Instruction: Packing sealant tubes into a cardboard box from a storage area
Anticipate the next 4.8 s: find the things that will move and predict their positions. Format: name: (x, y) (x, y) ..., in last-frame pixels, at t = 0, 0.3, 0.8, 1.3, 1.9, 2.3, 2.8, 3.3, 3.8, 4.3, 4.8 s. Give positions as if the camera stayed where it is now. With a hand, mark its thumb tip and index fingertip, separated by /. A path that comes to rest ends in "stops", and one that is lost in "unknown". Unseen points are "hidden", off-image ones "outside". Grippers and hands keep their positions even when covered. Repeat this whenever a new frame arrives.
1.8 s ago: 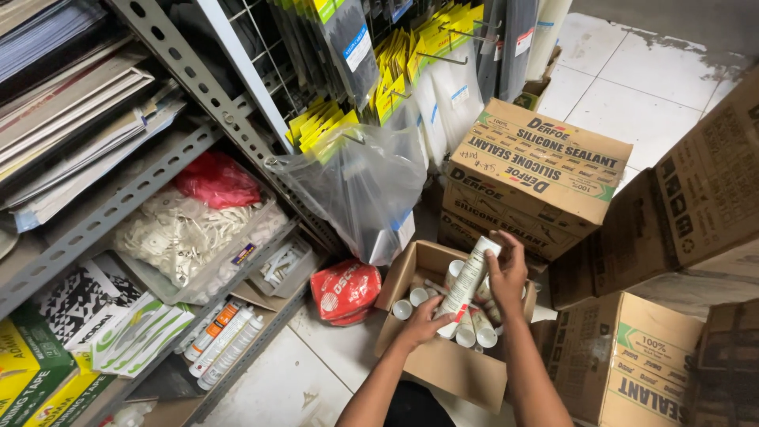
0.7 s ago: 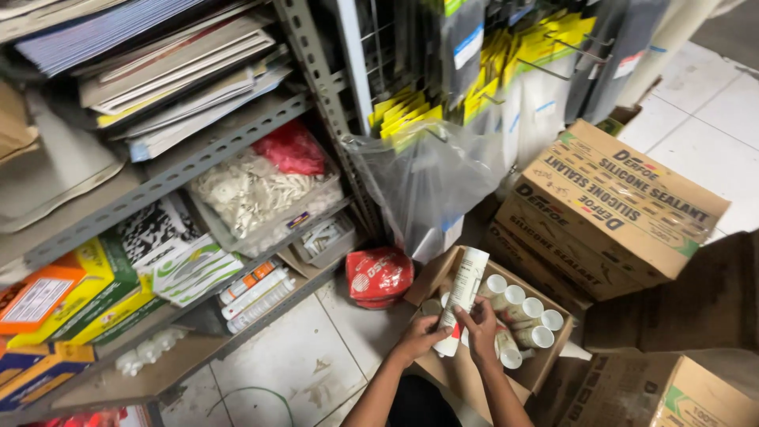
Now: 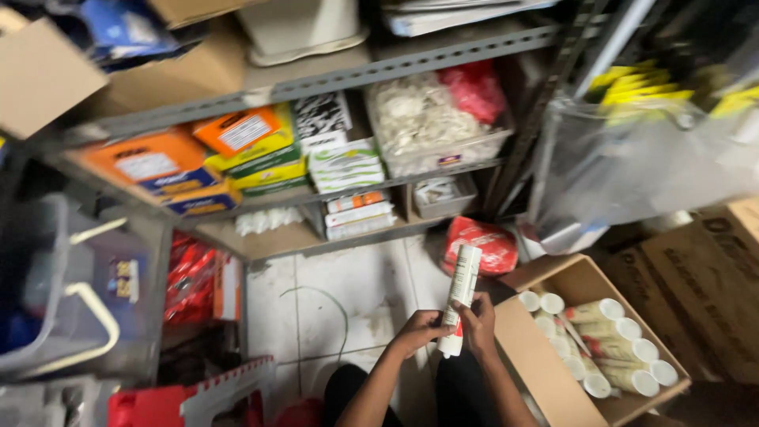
white sealant tube: (459, 300) (398, 295) (324, 282) (276, 258) (281, 228) (281, 222) (281, 214) hidden hidden hidden hidden
left hand: (450, 331)/(453, 326) (397, 325)/(400, 320) (327, 315)/(329, 310) (283, 292)/(287, 290) (280, 241)/(284, 243) (277, 231)/(285, 234) (277, 219)/(281, 216) (274, 210)/(275, 204) (284, 219)/(277, 208) (299, 272)/(298, 265) (355, 288)/(358, 281)
right hand: (459, 306)/(463, 300) (400, 301)/(406, 296) (323, 288)/(331, 281) (281, 266)/(285, 257) (294, 249)/(297, 246) (310, 256)/(311, 253) (320, 258)/(319, 257) (321, 260)/(321, 261) (324, 259)/(323, 260) (328, 270)/(326, 269) (385, 275)/(381, 269)

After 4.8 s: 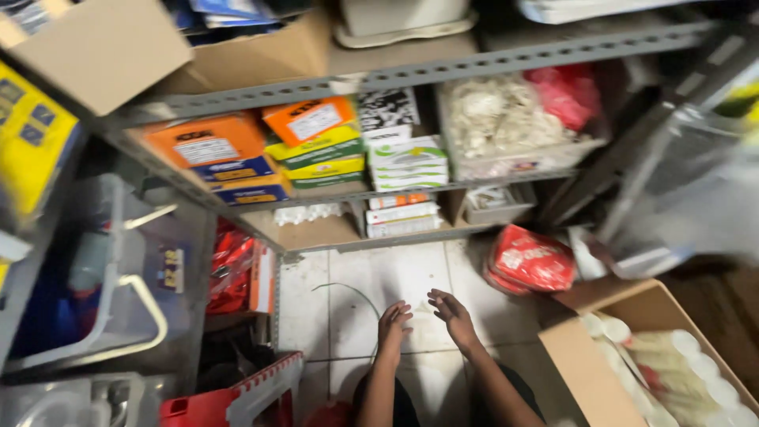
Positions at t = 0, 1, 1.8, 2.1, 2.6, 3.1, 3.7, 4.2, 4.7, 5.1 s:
white sealant tube: hidden (620, 349) (620, 349) (620, 349) (656, 357) (694, 381) (662, 377) (624, 368) (596, 347) (551, 326)
left hand: (403, 312)/(405, 303) (587, 345)/(588, 338) (601, 335)/(604, 329) (598, 340)/(605, 334) (592, 344)/(600, 336) (592, 361)/(597, 342) (610, 394)/(612, 357) (593, 396)/(591, 375) (578, 373)/(577, 370) (540, 350)/(538, 345)
right hand: (439, 302)/(432, 293) (656, 366)/(666, 359) (618, 344)/(612, 345) (633, 356)/(629, 362) (685, 369)/(677, 377) (745, 393)/(729, 403) (743, 394)/(720, 400) (709, 348)/(670, 356) (614, 332)/(610, 322) (560, 318)/(555, 316)

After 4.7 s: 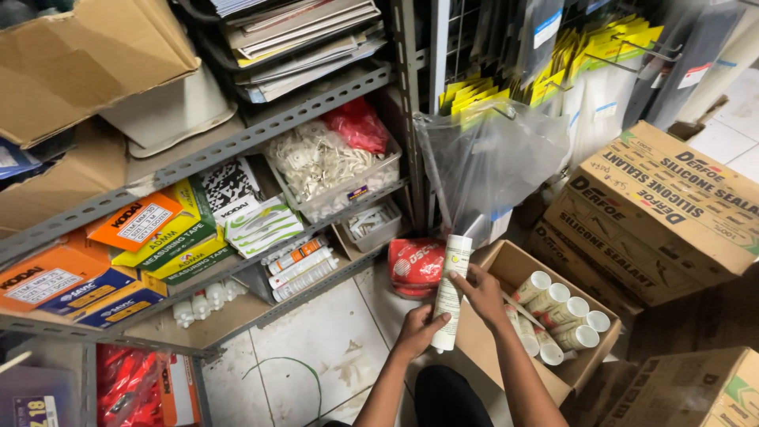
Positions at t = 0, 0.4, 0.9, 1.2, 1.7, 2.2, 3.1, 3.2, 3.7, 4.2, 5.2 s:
white sealant tube: (451, 293) (418, 292) (337, 311) (297, 328) (236, 341) (201, 319) (201, 314) (207, 310) (202, 300) hidden hidden
left hand: (447, 319)/(448, 317) (418, 315)/(418, 312) (342, 327)/(347, 327) (303, 341)/(308, 342) (245, 356)/(247, 353) (209, 334)/(210, 331) (195, 321)/(199, 323) (201, 321)/(203, 319) (194, 308)/(196, 304) (191, 302)/(190, 295) (232, 350)/(233, 338)
right hand: (454, 275)/(455, 270) (418, 282)/(419, 283) (347, 319)/(346, 314) (311, 340)/(313, 332) (248, 355)/(254, 345) (223, 339)/(228, 324) (255, 342)/(258, 335) (257, 341)/(259, 334) (262, 338)/(266, 332) (268, 338)/(271, 331) (275, 339)/(278, 331)

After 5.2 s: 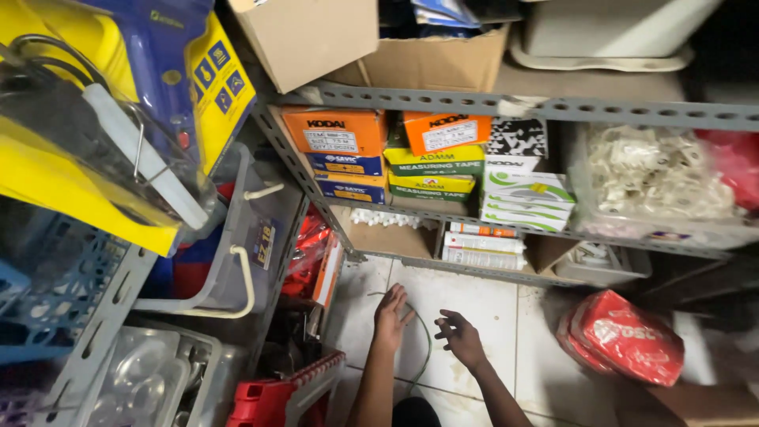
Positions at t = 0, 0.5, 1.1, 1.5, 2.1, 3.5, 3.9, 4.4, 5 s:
left hand: (397, 296)/(399, 284) (450, 341)/(451, 329) (547, 383)/(549, 373) outside/(625, 425) outside outside outside outside outside
right hand: (440, 322)/(441, 313) (493, 351)/(493, 339) (584, 400)/(582, 390) outside outside outside outside outside outside

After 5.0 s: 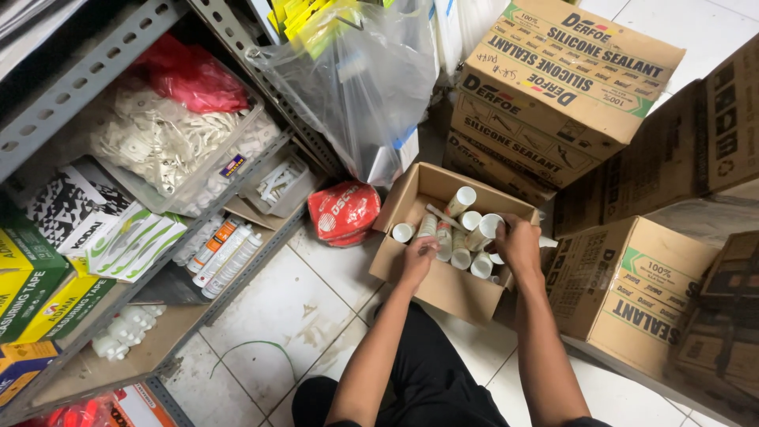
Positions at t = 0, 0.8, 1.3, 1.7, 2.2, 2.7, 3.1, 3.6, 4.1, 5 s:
white sealant tube: (483, 234) (455, 223) (433, 220) (406, 231) (342, 255) (264, 297) (213, 349) (162, 360) (160, 334) (154, 312)
left hand: (437, 246)/(436, 237) (461, 248)/(445, 223) (438, 241)/(430, 238) (412, 239)/(406, 249) (348, 259)/(350, 267) (270, 300)/(279, 302) (224, 345)/(230, 346) (186, 377)/(177, 377) (186, 343)/(184, 343) (156, 313)/(163, 320)
right hand: (497, 227)/(494, 220) (468, 212)/(467, 211) (449, 206)/(448, 197) (418, 231)/(419, 220) (358, 273)/(360, 257) (285, 314)/(285, 295) (232, 370)/(230, 341) (172, 385)/(183, 367) (148, 357)/(162, 340) (172, 329)/(185, 320)

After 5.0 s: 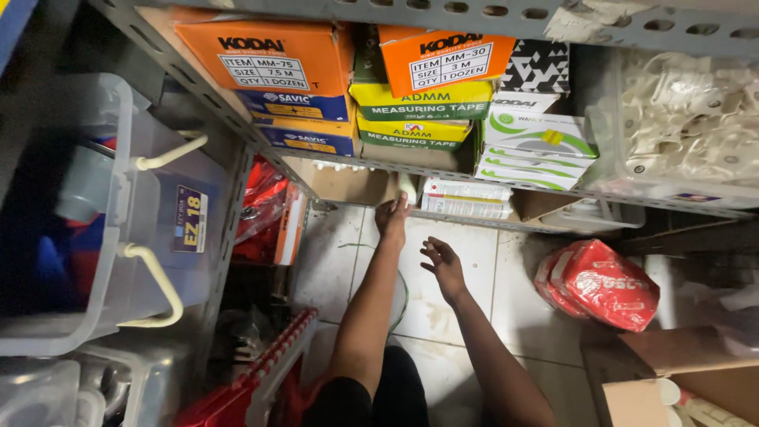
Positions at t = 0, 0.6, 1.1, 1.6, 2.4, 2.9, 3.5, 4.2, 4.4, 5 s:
white sealant tube: (714, 413) (714, 413) (714, 413) (714, 413) (714, 413) (714, 413) (714, 413) outside outside outside
left hand: (405, 194)/(400, 203) (404, 183)/(392, 183) (400, 180)/(391, 182) (420, 262)/(413, 257) (512, 344)/(510, 336) (628, 410)/(630, 400) outside outside outside outside
right hand: (428, 243)/(430, 239) (433, 246)/(435, 242) (442, 255)/(443, 249) (461, 275)/(462, 267) (557, 358)/(555, 343) outside outside outside outside outside

